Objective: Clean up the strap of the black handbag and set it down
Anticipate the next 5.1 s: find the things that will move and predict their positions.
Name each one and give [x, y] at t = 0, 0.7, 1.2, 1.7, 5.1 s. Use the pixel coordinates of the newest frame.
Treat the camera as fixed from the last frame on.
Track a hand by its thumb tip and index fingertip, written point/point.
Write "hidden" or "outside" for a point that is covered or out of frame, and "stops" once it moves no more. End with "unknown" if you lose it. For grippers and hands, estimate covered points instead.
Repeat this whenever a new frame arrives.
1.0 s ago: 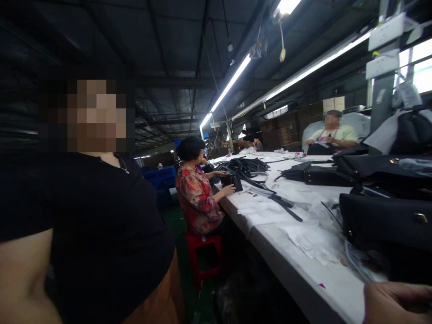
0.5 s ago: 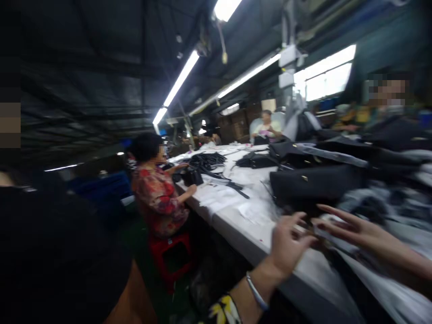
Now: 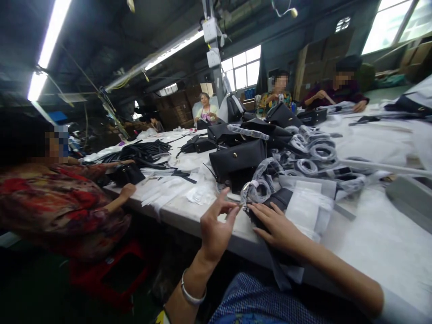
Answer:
black handbag covered in white protective sheet: [294, 212] [298, 211] [348, 177] hidden hidden
right hand: [259, 227]/[249, 206] [332, 236]/[327, 227] [420, 204]/[368, 194] outside [271, 265]/[266, 265]

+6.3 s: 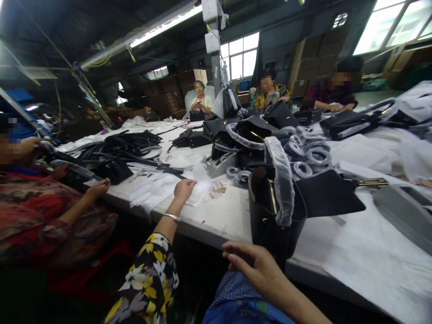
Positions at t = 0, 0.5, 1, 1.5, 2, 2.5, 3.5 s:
black handbag with open flap and plastic-wrapped handle: [277, 214] [277, 214] [275, 210] [275, 213] [276, 213] [275, 205] [275, 212]
clear plastic strap sleeve: [198, 186] [228, 242] [248, 282] [252, 289] [254, 290] [275, 260] [274, 242]
left hand: [198, 180]/[196, 180] [235, 249]/[235, 237] [253, 273]/[252, 274] [257, 291]/[256, 291] [261, 280]/[262, 276] [276, 243]/[275, 240] [270, 253]/[275, 245]
right hand: [228, 253]/[222, 247] [234, 240]/[234, 242] [283, 266]/[284, 263] [269, 267]/[269, 271] [268, 265]/[269, 268] [287, 250]/[281, 244] [276, 231]/[278, 252]

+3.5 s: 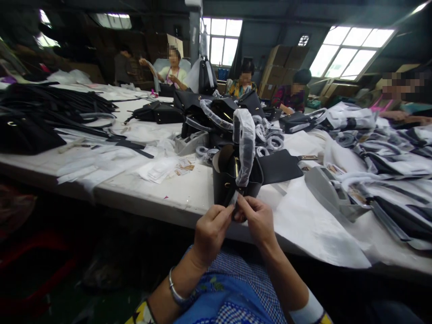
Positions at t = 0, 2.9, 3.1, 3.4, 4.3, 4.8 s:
black handbag with open flap and plastic-wrapped handle: [237, 180] hidden [231, 177] [229, 176] [223, 174] [222, 172]
clear plastic strap sleeve: [234, 203] hidden [213, 197] [215, 197] [215, 201] [214, 201]
right hand: [236, 193]/[236, 212] [365, 206]/[363, 215] [355, 205]/[351, 214] [254, 207]/[249, 213] [216, 199]/[213, 205] [213, 200]/[209, 201]

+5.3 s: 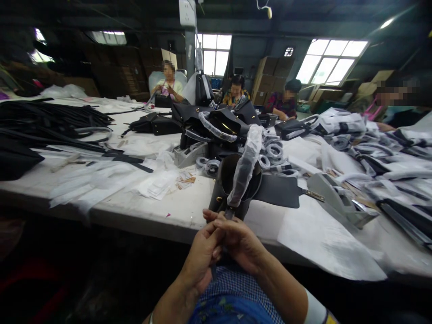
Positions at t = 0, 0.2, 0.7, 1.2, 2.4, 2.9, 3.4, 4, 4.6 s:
black handbag with open flap and plastic-wrapped handle: [236, 189] [233, 192] [232, 190] [260, 197] [249, 191] stops
clear plastic strap sleeve: hidden hidden hidden hidden [166, 179] [172, 187] [207, 238] [200, 253] [213, 244]
left hand: [226, 224]/[229, 227] [223, 222]/[225, 224] [226, 217]/[234, 221] [206, 208]/[193, 186] [171, 171]/[166, 172] [180, 181]/[179, 182] [215, 223]/[216, 218] [210, 244]/[207, 241] [220, 224]/[221, 222]
right hand: [218, 225]/[208, 216] [239, 224]/[232, 216] [247, 93]/[243, 113] [287, 62]/[276, 90] [221, 220]/[219, 230] [222, 218]/[215, 227] [221, 222]/[214, 226] [230, 210]/[222, 213] [232, 213]/[225, 223]

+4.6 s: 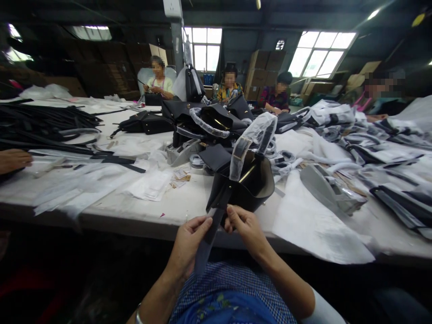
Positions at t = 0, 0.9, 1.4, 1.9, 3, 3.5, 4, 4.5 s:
black handbag with open flap and plastic-wrapped handle: [242, 186] [242, 189] [241, 190] [241, 192] [240, 193] [236, 193] [238, 193] [243, 185]
clear plastic strap sleeve: [207, 239] [218, 209] [221, 201] [213, 216] [218, 206] [215, 206] [217, 207] [216, 212]
left hand: [214, 219]/[216, 217] [217, 205]/[219, 204] [217, 213]/[223, 202] [210, 247]/[220, 236] [225, 214]/[215, 210] [221, 214]/[210, 211] [225, 215]/[214, 211] [220, 216]/[220, 212]
right hand: [226, 208]/[219, 219] [223, 196]/[223, 209] [225, 189]/[225, 204] [222, 192]/[223, 208] [354, 183]/[349, 189] [370, 197]/[370, 201] [348, 208]/[341, 214] [219, 204]/[219, 218]

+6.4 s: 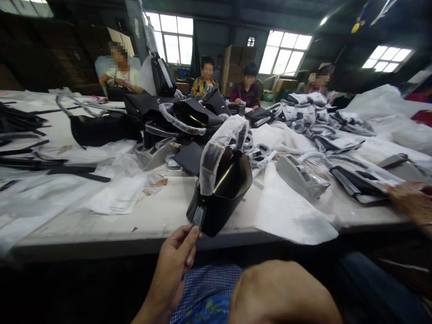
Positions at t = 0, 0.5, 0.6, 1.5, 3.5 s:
black handbag with open flap and plastic-wrapped handle: [220, 193] [218, 187] [218, 187] [218, 187] [211, 196]
left hand: [199, 229]/[199, 234] [196, 233]/[199, 230] [194, 233]/[197, 230] [194, 231]/[197, 238] [170, 184]/[168, 180]
right hand: [251, 312]/[231, 313] [195, 217]/[198, 232] [193, 216]/[199, 233] [196, 221]/[193, 229] unknown

